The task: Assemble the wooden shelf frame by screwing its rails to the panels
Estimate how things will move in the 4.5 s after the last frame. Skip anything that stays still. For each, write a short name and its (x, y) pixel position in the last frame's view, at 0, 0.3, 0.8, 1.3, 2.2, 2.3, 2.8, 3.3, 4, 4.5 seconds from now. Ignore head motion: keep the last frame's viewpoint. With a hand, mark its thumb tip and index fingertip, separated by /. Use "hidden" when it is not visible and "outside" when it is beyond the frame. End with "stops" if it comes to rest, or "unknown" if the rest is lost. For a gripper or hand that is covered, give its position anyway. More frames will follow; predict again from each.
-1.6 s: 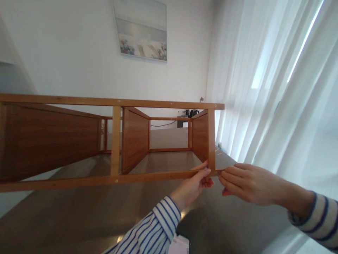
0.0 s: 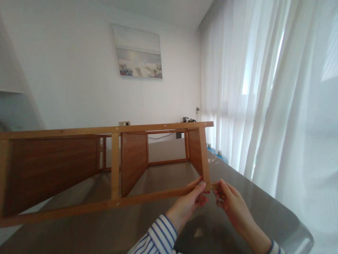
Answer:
wooden shelf frame: (126, 161) (126, 162) (130, 168) (133, 172) stops
small metal hex key: (216, 195) (217, 196) (218, 200) (220, 204) (217, 200) stops
left hand: (204, 185)/(205, 180) (202, 188)/(207, 199) (182, 200)/(179, 193) (183, 205)/(173, 207) stops
right hand: (221, 181)/(215, 185) (220, 183)/(215, 188) (219, 184)/(215, 190) (221, 198)/(224, 204) (218, 203)/(224, 221) (218, 202)/(225, 221) (218, 202)/(226, 220) (218, 201)/(226, 220) (219, 201)/(224, 221) (218, 205)/(222, 222)

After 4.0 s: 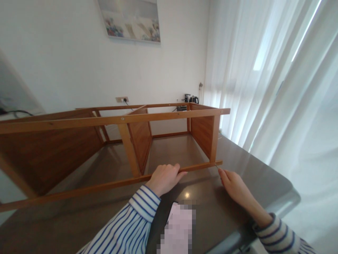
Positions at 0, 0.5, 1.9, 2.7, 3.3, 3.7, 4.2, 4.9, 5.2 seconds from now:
wooden shelf frame: (135, 143) (136, 144) (140, 138) (143, 132) (141, 134) (141, 134) (140, 135) (138, 134) (136, 137)
small metal hex key: (218, 169) (218, 170) (233, 148) (228, 128) (228, 127) (228, 127) (227, 126) (226, 127) (228, 128)
left hand: (186, 172)/(177, 173) (185, 174)/(177, 175) (189, 152)/(184, 151) (220, 125)/(216, 117) (220, 126)/(216, 119) (219, 126)/(216, 119) (219, 126)/(217, 119) (220, 126)/(218, 119) (218, 127)/(213, 121)
right hand: (219, 170)/(223, 185) (219, 172)/(221, 185) (239, 155)/(239, 160) (236, 135)/(235, 136) (240, 133)/(237, 136) (239, 133)/(236, 136) (238, 132)/(230, 128) (236, 133)/(231, 131) (242, 132)/(237, 135)

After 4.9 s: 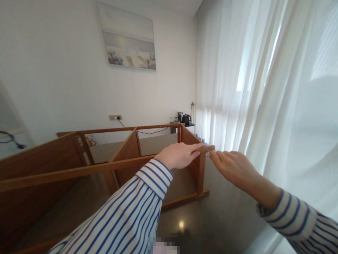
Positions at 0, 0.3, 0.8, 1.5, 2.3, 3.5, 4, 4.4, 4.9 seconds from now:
wooden shelf frame: (124, 164) (122, 167) (114, 184) (128, 176) (142, 174) (139, 175) stops
small metal hex key: (209, 152) (210, 153) (201, 148) (204, 141) (176, 167) (158, 161) stops
left hand: (202, 152)/(202, 144) (201, 153)/(198, 146) (131, 158)/(129, 140) (113, 173)/(97, 178) (138, 171)/(122, 174) stops
right hand: (218, 158)/(214, 156) (222, 158)/(219, 160) (206, 152)/(204, 151) (208, 143)/(206, 143) (182, 173)/(182, 171) (167, 169)/(163, 166) (165, 169)/(161, 165) (166, 170)/(162, 165) (164, 169)/(163, 168)

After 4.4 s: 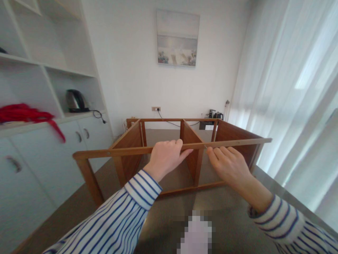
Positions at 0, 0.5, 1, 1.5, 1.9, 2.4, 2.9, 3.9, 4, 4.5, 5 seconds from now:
small metal hex key: (206, 147) (206, 147) (206, 148) (218, 175) (215, 191) (212, 194) (209, 190) stops
left hand: (192, 150)/(178, 149) (192, 150)/(178, 149) (192, 150)/(178, 149) (186, 163)/(185, 150) (181, 196)/(177, 191) (180, 192)/(178, 193) (182, 194)/(179, 193) stops
right hand: (214, 155)/(210, 152) (213, 155)/(211, 154) (214, 156)/(211, 152) (221, 179)/(221, 178) (222, 196)/(221, 201) (216, 199)/(214, 200) (215, 198)/(211, 195) (215, 201)/(209, 193) stops

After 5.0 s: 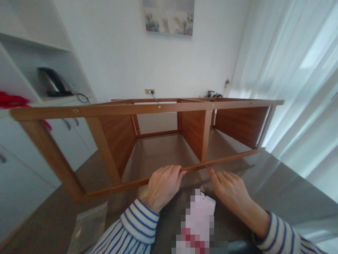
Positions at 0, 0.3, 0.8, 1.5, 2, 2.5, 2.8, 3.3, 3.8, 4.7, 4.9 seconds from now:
wooden shelf frame: (194, 131) (194, 130) (194, 130) (193, 132) (194, 134) (195, 135) (195, 135) (197, 135) (199, 132) (205, 130) (203, 130)
small metal hex key: (209, 169) (208, 168) (211, 170) (227, 177) (228, 177) (224, 176) (222, 176) (201, 150) (205, 143) (192, 144) (171, 142)
left hand: (183, 173)/(179, 173) (183, 173)/(179, 173) (183, 173)/(180, 173) (182, 173)/(178, 173) (181, 174)/(179, 175) (185, 177)/(181, 178) (144, 154)/(144, 140) (98, 143)/(110, 140) (126, 141)/(130, 137) (160, 145)/(166, 129) (160, 145)/(166, 129)
right hand: (217, 180)/(211, 173) (217, 178)/(211, 172) (218, 178)/(215, 176) (232, 181)/(231, 181) (233, 181)/(231, 180) (234, 184)/(230, 182) (229, 183)/(224, 179) (206, 154)/(201, 155) (209, 146)/(206, 146) (198, 152)/(194, 149) (178, 150)/(177, 151)

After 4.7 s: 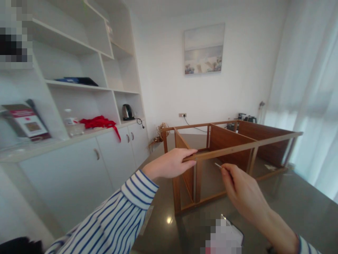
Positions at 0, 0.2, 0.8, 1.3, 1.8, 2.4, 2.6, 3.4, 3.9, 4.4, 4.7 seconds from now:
wooden shelf frame: (231, 155) (230, 155) (228, 155) (228, 154) (227, 155) (229, 156) (228, 156) (232, 155) (233, 151) (228, 142) (227, 140)
small metal hex key: (219, 166) (204, 162) (197, 161) (197, 161) (196, 161) (200, 166) (214, 176) (225, 200) (220, 206) (210, 180) (207, 177)
left hand: (196, 163)/(199, 152) (196, 163)/(200, 152) (196, 163)/(200, 156) (195, 163)/(199, 158) (195, 163)/(200, 158) (196, 163)/(199, 155) (193, 163)/(192, 145) (183, 210)/(186, 205) (190, 207)/(191, 204) (190, 188)/(188, 189) (186, 187)/(184, 184)
right hand: (223, 173)/(221, 171) (208, 168)/(207, 169) (205, 169)/(202, 168) (204, 169)/(201, 168) (203, 168)/(200, 172) (206, 174)/(205, 176) (218, 182)/(218, 183) (230, 205)/(226, 207) (226, 214)/(221, 214) (218, 183)/(212, 184) (214, 181)/(208, 180)

